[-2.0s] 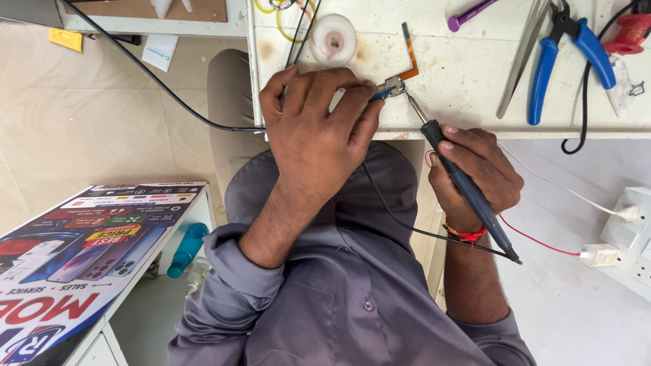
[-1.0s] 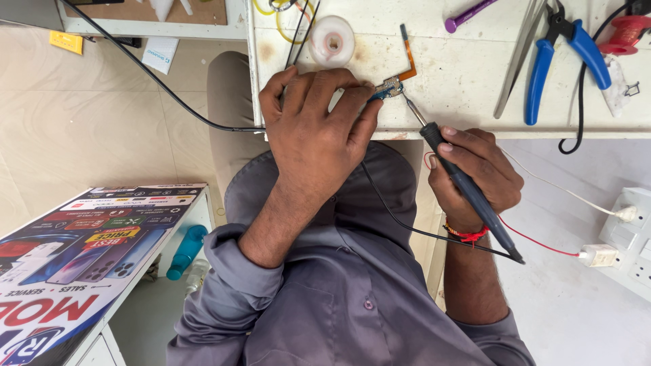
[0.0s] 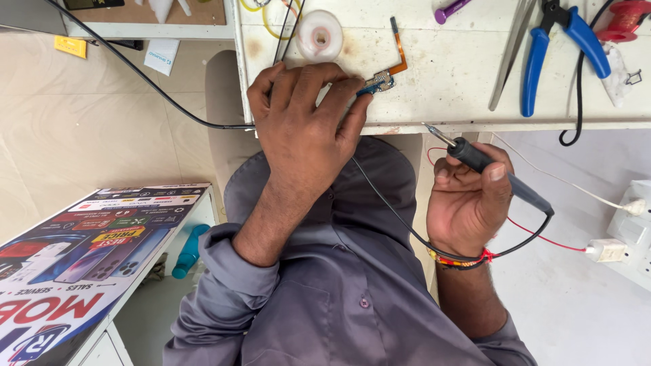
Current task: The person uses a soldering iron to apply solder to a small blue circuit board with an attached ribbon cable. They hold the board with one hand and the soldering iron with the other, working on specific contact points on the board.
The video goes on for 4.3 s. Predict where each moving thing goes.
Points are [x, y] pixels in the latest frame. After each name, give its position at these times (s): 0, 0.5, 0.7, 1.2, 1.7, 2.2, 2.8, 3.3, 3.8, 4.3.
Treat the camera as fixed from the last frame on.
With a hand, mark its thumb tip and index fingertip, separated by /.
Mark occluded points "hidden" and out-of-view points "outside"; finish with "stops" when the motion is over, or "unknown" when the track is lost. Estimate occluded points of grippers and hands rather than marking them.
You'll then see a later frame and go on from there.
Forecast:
dark blue-grey soldering iron: [490, 169] [484, 170] [473, 175] [442, 182] [485, 167] [509, 162] [502, 163] [498, 165] [493, 164] [510, 160]
right hand: [501, 169]/[476, 155] [466, 159]/[481, 135] [451, 166]/[471, 145] [422, 180]/[433, 156] [455, 142]/[480, 127] [462, 128]/[481, 121] [450, 127]/[468, 121] [449, 135]/[469, 124] [453, 141]/[468, 124] [456, 132]/[475, 121]

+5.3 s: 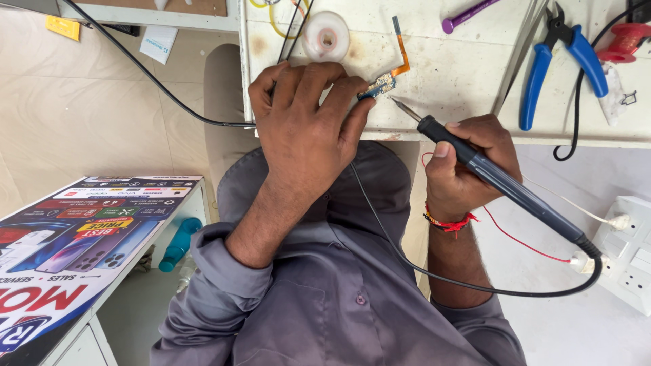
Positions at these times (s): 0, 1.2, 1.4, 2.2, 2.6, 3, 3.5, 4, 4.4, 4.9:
dark blue-grey soldering iron: [491, 174] [491, 176] [492, 178] [487, 177] [486, 176] [487, 176] [499, 180] [503, 195] [499, 187] [510, 189]
left hand: [370, 101]/[357, 82] [368, 102]/[354, 83] [367, 103]/[353, 83] [369, 101]/[355, 83] [370, 100]/[355, 83] [369, 101]/[355, 83] [367, 100]/[355, 83] [367, 99]/[354, 84] [367, 99]/[356, 81] [356, 92]/[356, 74]
right hand: [438, 141]/[456, 130] [436, 140]/[450, 131] [439, 142]/[454, 133] [432, 139]/[447, 130] [434, 141]/[447, 130] [435, 140]/[448, 130] [462, 160]/[470, 144] [469, 175]/[479, 157] [466, 165]/[475, 149] [487, 173]/[492, 157]

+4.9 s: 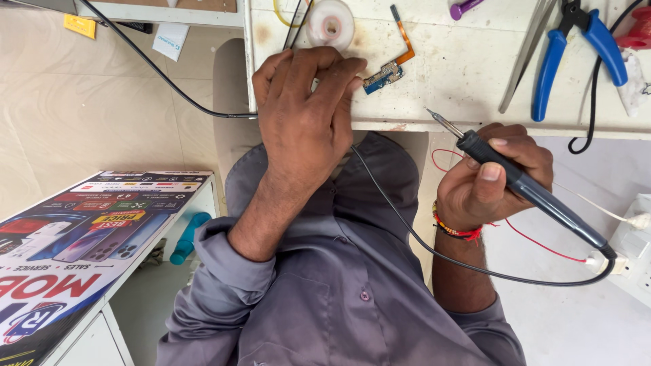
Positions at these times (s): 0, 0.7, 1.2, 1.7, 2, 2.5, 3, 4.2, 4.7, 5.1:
dark blue-grey soldering iron: [519, 181] [528, 184] [537, 181] [528, 174] [530, 175] [539, 174] [547, 171] [509, 164] [492, 167] [474, 177]
small blue circuit board with ribbon cable: [384, 77] [383, 86] [390, 126] [412, 208] [416, 223] [419, 220] [386, 106] [399, 98] [427, 76] [432, 74]
left hand: [358, 82]/[359, 62] [355, 100]/[349, 98] [358, 135]/[350, 145] [370, 212]/[363, 211] [375, 230]/[368, 224] [382, 226]/[372, 225] [372, 117]/[360, 133] [388, 130]/[379, 107] [415, 136]/[408, 95] [414, 128]/[412, 92]
right hand: [494, 164]/[500, 148] [513, 173]/[517, 155] [523, 171]/[522, 150] [524, 171]/[519, 145] [526, 173]/[515, 152] [534, 170]/[525, 148] [540, 164]/[535, 147] [484, 142]/[498, 124] [472, 136]/[493, 122] [449, 142]/[478, 138]

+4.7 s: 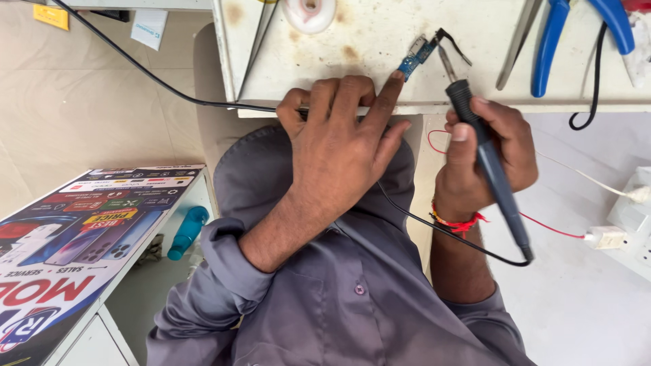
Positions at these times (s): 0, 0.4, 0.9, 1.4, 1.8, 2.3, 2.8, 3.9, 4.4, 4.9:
dark blue-grey soldering iron: [487, 154] [469, 166] [465, 166] [461, 164] [461, 164] [467, 165] [468, 164] [473, 166] stops
small blue circuit board with ribbon cable: [415, 58] [421, 56] [426, 55] [425, 52] [426, 49] [430, 53] stops
left hand: [405, 124]/[395, 80] [404, 116]/[399, 77] [403, 116]/[404, 74] [410, 114]/[411, 79] [412, 113]/[416, 78] stops
right hand: [465, 121]/[488, 105] [441, 129]/[471, 123] [439, 128]/[465, 124] [435, 129]/[459, 121] [435, 127]/[458, 121] [440, 124]/[467, 122] [439, 123]/[467, 119] [445, 125]/[472, 121] stops

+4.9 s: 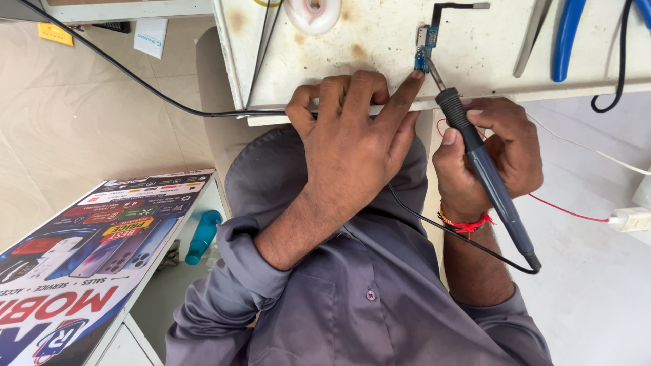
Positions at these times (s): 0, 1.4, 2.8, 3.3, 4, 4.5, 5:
dark blue-grey soldering iron: [481, 162] [550, 162] [503, 165] [487, 161] [488, 161] [493, 161] [475, 174]
small blue circuit board with ribbon cable: [425, 48] hidden [391, 106] [385, 71] [371, 60] [382, 56] [392, 56]
left hand: [412, 112]/[412, 76] [423, 5]/[401, 7] [365, 48]/[359, 39] [369, 46]/[370, 27] [344, 44]/[353, 30] [343, 54]/[353, 29] [359, 83]/[355, 47]
right hand: [449, 120]/[476, 113] [538, 140]/[556, 123] [469, 129]/[488, 117] [446, 123]/[467, 115] [446, 121]/[466, 114] [450, 120]/[472, 114] [441, 147]/[460, 132]

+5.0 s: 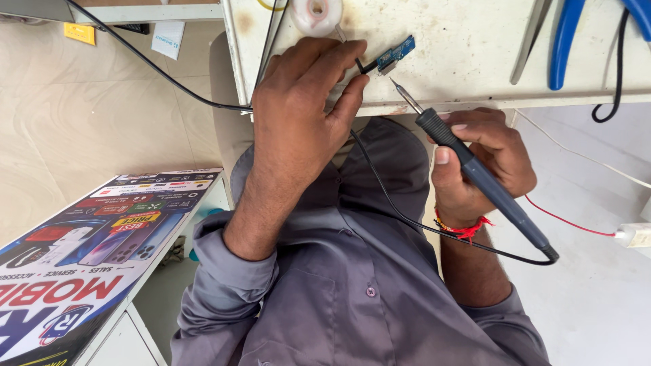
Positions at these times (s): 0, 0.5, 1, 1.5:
small blue circuit board with ribbon cable: [396, 54] [395, 41] stops
left hand: [364, 80]/[360, 45] [375, 85]/[365, 61] [388, 83]/[373, 66] [392, 83]/[376, 67]
right hand: [442, 144]/[461, 130] [453, 147]/[474, 134] [443, 140]/[468, 124] [436, 136]/[461, 121]

